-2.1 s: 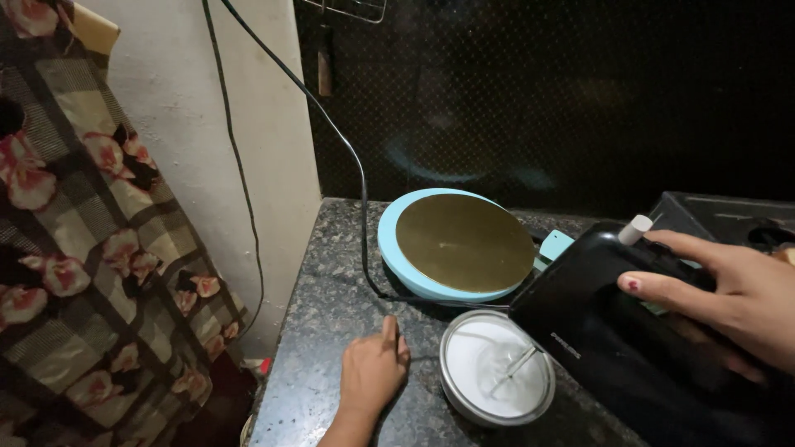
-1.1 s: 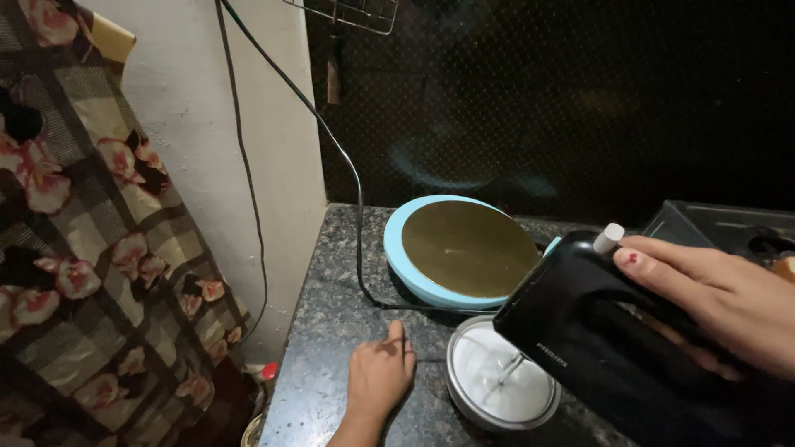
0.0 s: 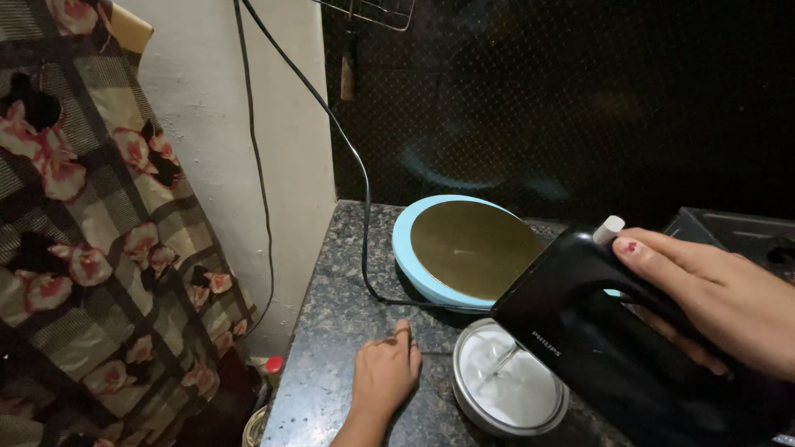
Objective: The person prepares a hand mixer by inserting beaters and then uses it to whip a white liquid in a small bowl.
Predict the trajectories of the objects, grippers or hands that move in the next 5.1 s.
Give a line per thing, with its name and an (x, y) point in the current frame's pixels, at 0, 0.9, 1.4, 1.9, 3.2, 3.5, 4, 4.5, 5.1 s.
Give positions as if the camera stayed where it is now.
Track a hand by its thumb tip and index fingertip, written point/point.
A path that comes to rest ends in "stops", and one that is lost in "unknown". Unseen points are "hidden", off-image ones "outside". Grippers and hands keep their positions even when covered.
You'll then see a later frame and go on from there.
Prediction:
black Philips hand mixer: (625, 335) (646, 346) (625, 332) (645, 352) (629, 336) (625, 341) (664, 347) (633, 331) (630, 349)
right hand: (620, 242)/(612, 277) (641, 253)/(632, 278) (618, 244)/(611, 269) (641, 271)/(632, 280) (623, 255)/(619, 247) (612, 262)/(614, 261) (654, 262)/(677, 311) (623, 249)/(655, 304) (620, 277)/(646, 326)

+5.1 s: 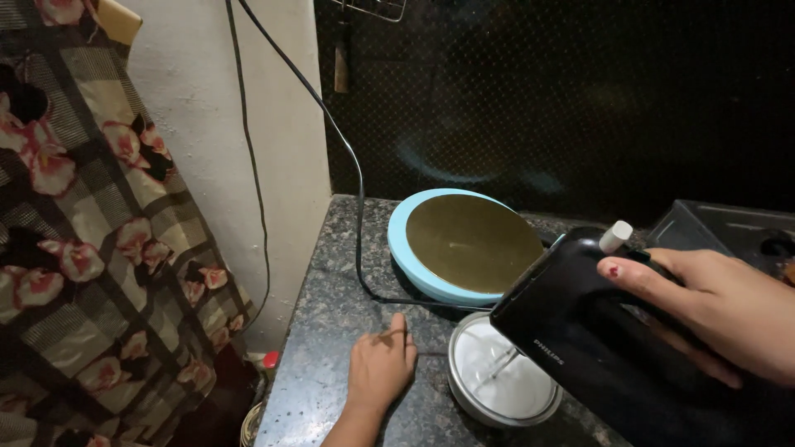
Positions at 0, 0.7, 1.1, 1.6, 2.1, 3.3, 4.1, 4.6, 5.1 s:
black Philips hand mixer: (626, 339) (665, 346) (653, 335) (626, 324) (638, 342) (640, 327) (655, 341) (651, 341) (626, 329)
right hand: (616, 267)/(642, 316) (654, 271)/(661, 310) (655, 254)/(666, 301) (610, 247)/(646, 299) (627, 265)/(646, 310) (631, 247)/(659, 298) (655, 268)/(673, 313) (639, 262)/(664, 307) (614, 253)/(647, 302)

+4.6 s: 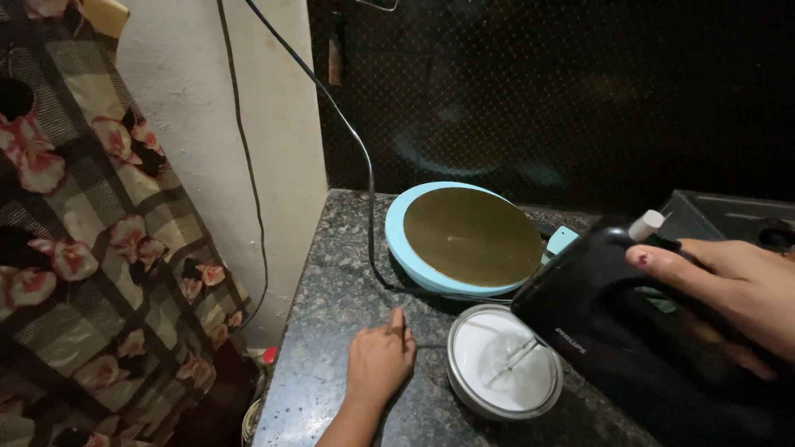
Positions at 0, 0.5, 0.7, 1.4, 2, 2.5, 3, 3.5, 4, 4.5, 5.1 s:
black Philips hand mixer: (648, 333) (624, 321) (623, 323) (632, 324) (616, 316) (644, 333) (656, 329) (624, 317) (626, 329) (652, 335) (636, 326)
left hand: (407, 332)/(397, 327) (408, 332)/(399, 319) (408, 331)/(398, 317) (409, 330)/(401, 327) (410, 330)/(401, 310) (410, 329)/(400, 326) stops
right hand: (637, 253)/(661, 298) (612, 245)/(645, 293) (601, 246)/(643, 295) (612, 245)/(654, 293) (593, 240)/(621, 281) (628, 255)/(666, 308) (641, 244)/(675, 297) (604, 241)/(645, 287) (604, 251)/(644, 296) (642, 259)/(683, 312) (617, 245)/(648, 293)

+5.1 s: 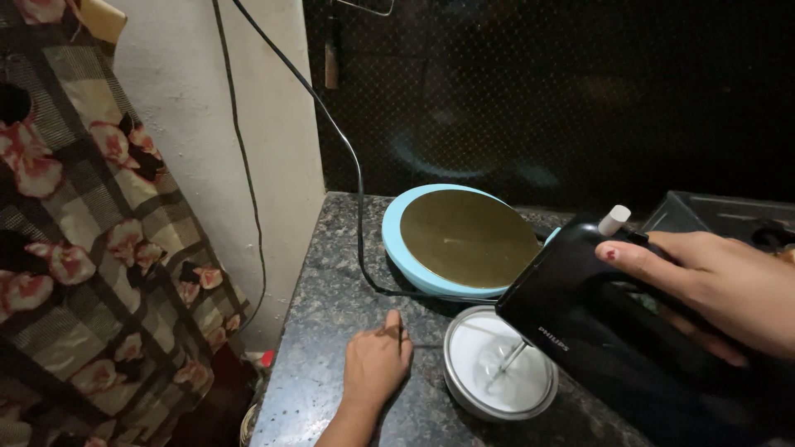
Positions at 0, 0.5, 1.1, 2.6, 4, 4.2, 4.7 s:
black Philips hand mixer: (630, 328) (619, 324) (613, 317) (613, 312) (651, 329) (639, 324) (618, 321)
right hand: (609, 247)/(642, 295) (600, 247)/(620, 280) (593, 242)/(631, 290) (592, 236)/(632, 282) (630, 250)/(650, 296) (631, 245)/(668, 296) (600, 243)/(639, 293)

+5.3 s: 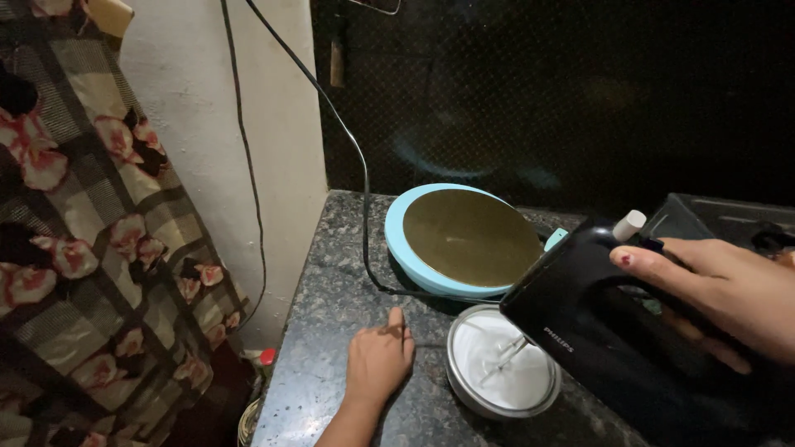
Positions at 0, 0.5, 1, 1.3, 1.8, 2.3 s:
black Philips hand mixer: (636, 329) (652, 335) (628, 324) (616, 320) (639, 330) (651, 336)
right hand: (620, 250)/(647, 298) (646, 258)/(673, 305) (616, 245)/(651, 297) (597, 242)/(627, 287) (621, 249)/(654, 299) (639, 254)/(678, 307)

